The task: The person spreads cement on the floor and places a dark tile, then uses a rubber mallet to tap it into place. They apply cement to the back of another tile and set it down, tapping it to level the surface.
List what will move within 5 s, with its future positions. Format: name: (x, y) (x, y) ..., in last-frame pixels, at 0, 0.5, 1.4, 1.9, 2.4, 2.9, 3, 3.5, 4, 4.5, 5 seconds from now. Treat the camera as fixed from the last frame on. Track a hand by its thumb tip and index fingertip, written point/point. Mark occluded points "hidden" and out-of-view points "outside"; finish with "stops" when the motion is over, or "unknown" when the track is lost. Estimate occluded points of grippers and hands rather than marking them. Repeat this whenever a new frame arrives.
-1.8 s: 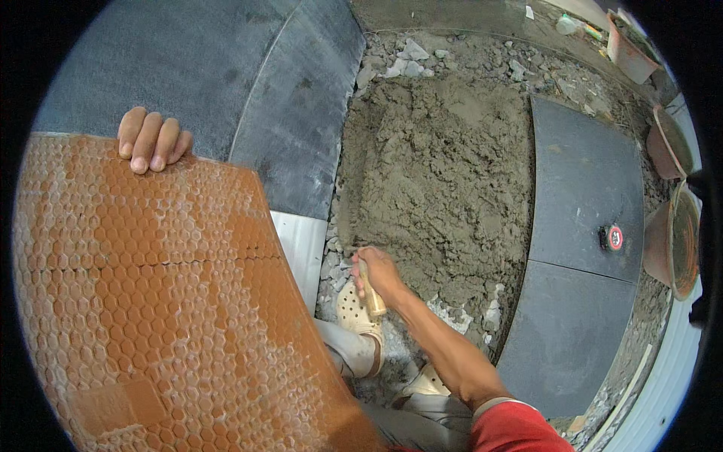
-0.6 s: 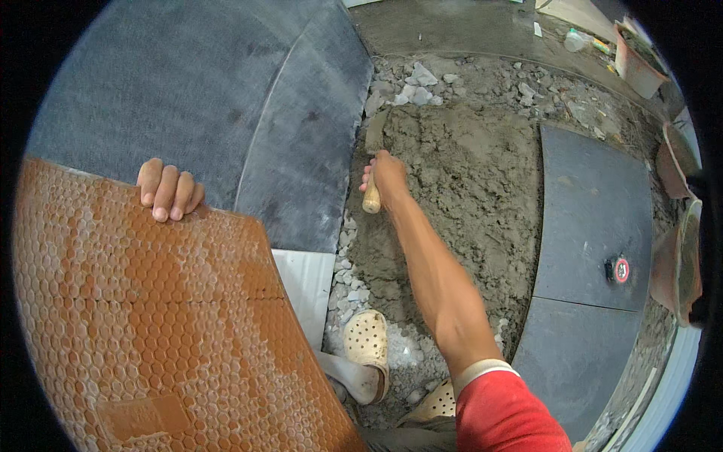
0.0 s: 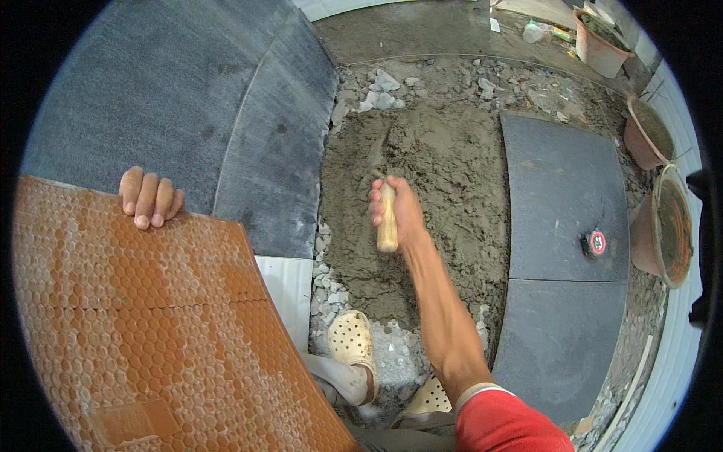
dark grey tile with orange back: (158, 333) (160, 335) (165, 331) (163, 329) (163, 332) (173, 331) (171, 331) (168, 334) (171, 335) (184, 334) (183, 336)
trowel with wooden handle: (385, 179) (400, 178) (486, 165) (402, 181) (436, 151) (422, 163) (412, 176) (476, 174) (495, 159) (514, 228) (423, 246)
right hand: (389, 180)/(378, 185) (407, 176)/(399, 184) (493, 171)/(499, 176) (414, 198)/(417, 201) (451, 156)/(452, 162) (430, 168)/(438, 180) (421, 181)/(431, 196) (487, 186)/(487, 185) (506, 169)/(510, 177) (532, 233)/(542, 239) (436, 250)/(447, 262)

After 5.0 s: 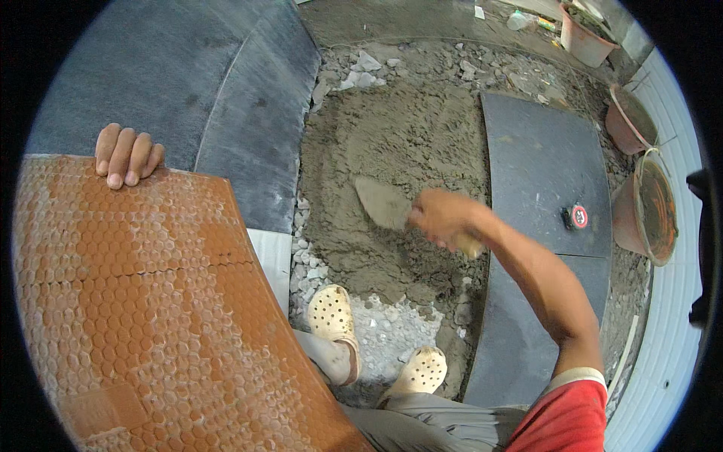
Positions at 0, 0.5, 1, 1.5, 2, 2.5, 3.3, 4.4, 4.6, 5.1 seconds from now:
dark grey tile with orange back: (158, 305) (154, 308) (156, 306) (163, 304) (159, 301) (164, 302) (146, 291) (375, 182) (406, 167) (405, 170)
trowel with wooden handle: (403, 217) (374, 226) (404, 233) (482, 214) (461, 194) (488, 262) (413, 328) (418, 341) stops
left hand: (104, 164)/(103, 174) (103, 164)/(99, 176) (108, 161)/(104, 174) (109, 155)/(105, 173) (108, 159)/(105, 174) (111, 158)/(107, 171) (121, 158)/(122, 171) (240, 130)/(253, 149) (282, 143)/(284, 156) (314, 166)/(311, 172)
right hand: (417, 220)/(428, 233) (391, 242)/(397, 237) (428, 237)/(434, 237) (510, 233)/(512, 235) (484, 208)/(487, 210) (509, 270)/(516, 277) (419, 356)/(437, 339) (496, 320)/(452, 317) (505, 197)/(491, 212) (477, 171)/(482, 176)

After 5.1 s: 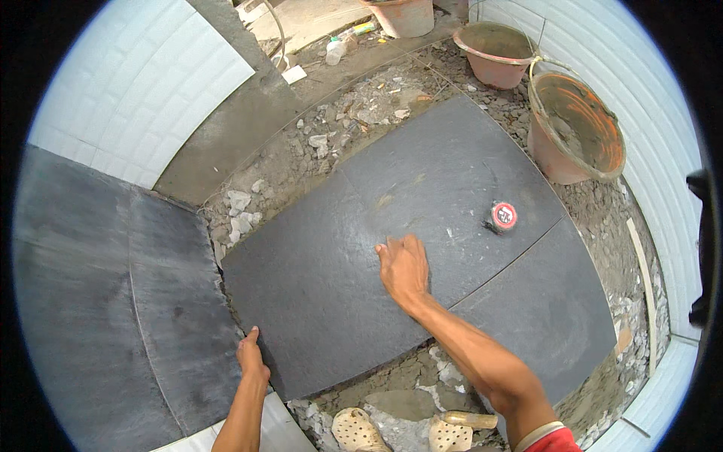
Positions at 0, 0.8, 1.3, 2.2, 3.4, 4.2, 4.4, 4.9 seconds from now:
dark grey tile with orange back: (322, 288) (310, 281) (321, 282) (315, 277) (301, 279) (315, 278) stops
left hand: (254, 327)/(257, 329) (254, 321)/(255, 329) (257, 318)/(254, 325) (340, 332)/(291, 300) (327, 330)/(285, 300) (310, 324)/(284, 299) unknown
right hand: (379, 250)/(389, 247) (372, 243)/(383, 241) (379, 238)/(394, 237) (322, 307)/(313, 272) (296, 275)/(293, 241) (312, 317)/(310, 282) (308, 323)/(305, 284) (312, 313)/(310, 276)

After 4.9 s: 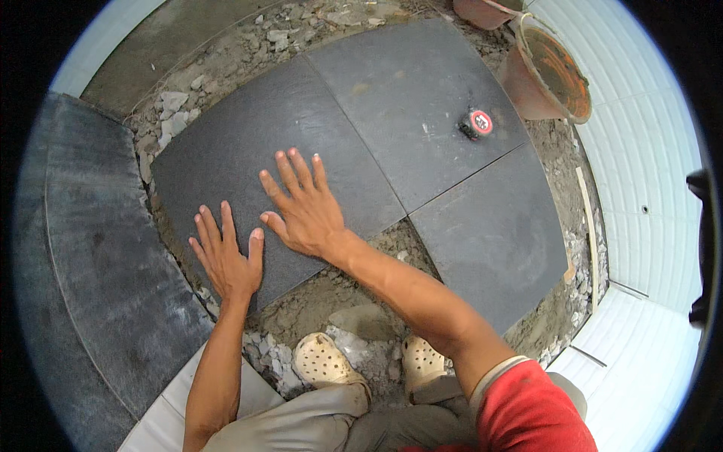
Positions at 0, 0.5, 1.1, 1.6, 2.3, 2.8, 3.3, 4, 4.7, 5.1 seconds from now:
red and black tape measure: (479, 123) (479, 123) (479, 123) (479, 123) (479, 123) (534, 237) (535, 267) stops
long pale straightedge strip: (591, 237) (591, 237) (591, 237) (591, 237) (591, 237) (591, 237) (591, 237) (580, 231) (581, 215) (479, 249)
right hand: (263, 215)/(263, 168) (251, 197)/(254, 152) (238, 176)/(245, 128) (257, 219)/(259, 172) (426, 139)/(421, 105) (511, 245)/(521, 222) (563, 249)/(572, 239) (581, 269)/(590, 260) (602, 283)/(617, 275) (556, 267)/(569, 245)

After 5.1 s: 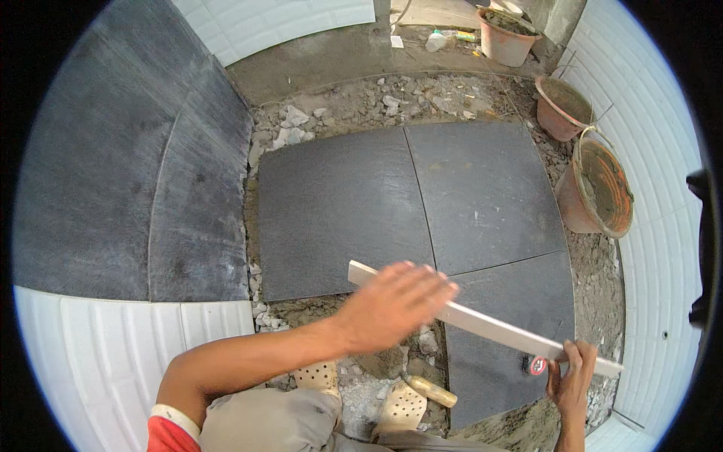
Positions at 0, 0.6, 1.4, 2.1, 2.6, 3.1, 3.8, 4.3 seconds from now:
long pale straightedge strip: (486, 324) (429, 237) (435, 232) (445, 226) (440, 232) (588, 230) (597, 323) (597, 305)
left hand: (424, 318)/(453, 285) (326, 253)/(326, 242) (323, 251)/(321, 240) (325, 250)/(325, 238) (324, 250)/(324, 241) (325, 217)/(320, 179) (308, 275)/(302, 233) unknown
right hand: (550, 362)/(566, 340) (478, 241)/(478, 234) (509, 232)/(509, 221) (514, 227)/(516, 225) (473, 236)/(473, 226) (588, 330)/(596, 321) (589, 357)/(601, 351) (589, 350)/(600, 338)

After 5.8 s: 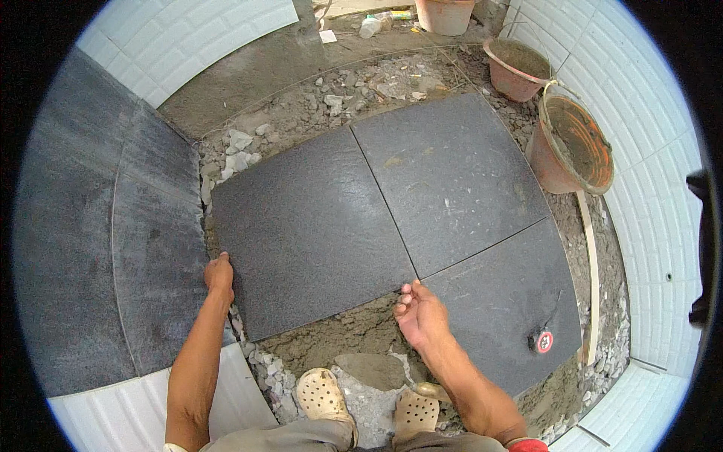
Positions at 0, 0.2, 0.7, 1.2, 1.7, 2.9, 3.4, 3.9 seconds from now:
dark grey tile with orange back: (307, 232) (308, 231) (303, 214) (202, 261) (311, 287) (273, 302) (285, 301) (291, 282)
trowel with wooden handle: (398, 377) (398, 377) (398, 377) hidden hidden (557, 354) (616, 320) (623, 180)
left hand: (224, 252)/(227, 260) (222, 251)/(223, 259) (189, 241)/(198, 242) (195, 125)/(217, 117) (311, 154)/(358, 132) (289, 178)/(302, 178) (295, 189)/(310, 190) (289, 192)/(304, 190)
right hand: (415, 281)/(413, 284) (415, 277)/(414, 283) (426, 292)/(434, 286) (457, 415)/(479, 419) (468, 411)/(489, 392) (564, 374)/(545, 376) (614, 339)/(609, 333) (627, 210)/(635, 205)

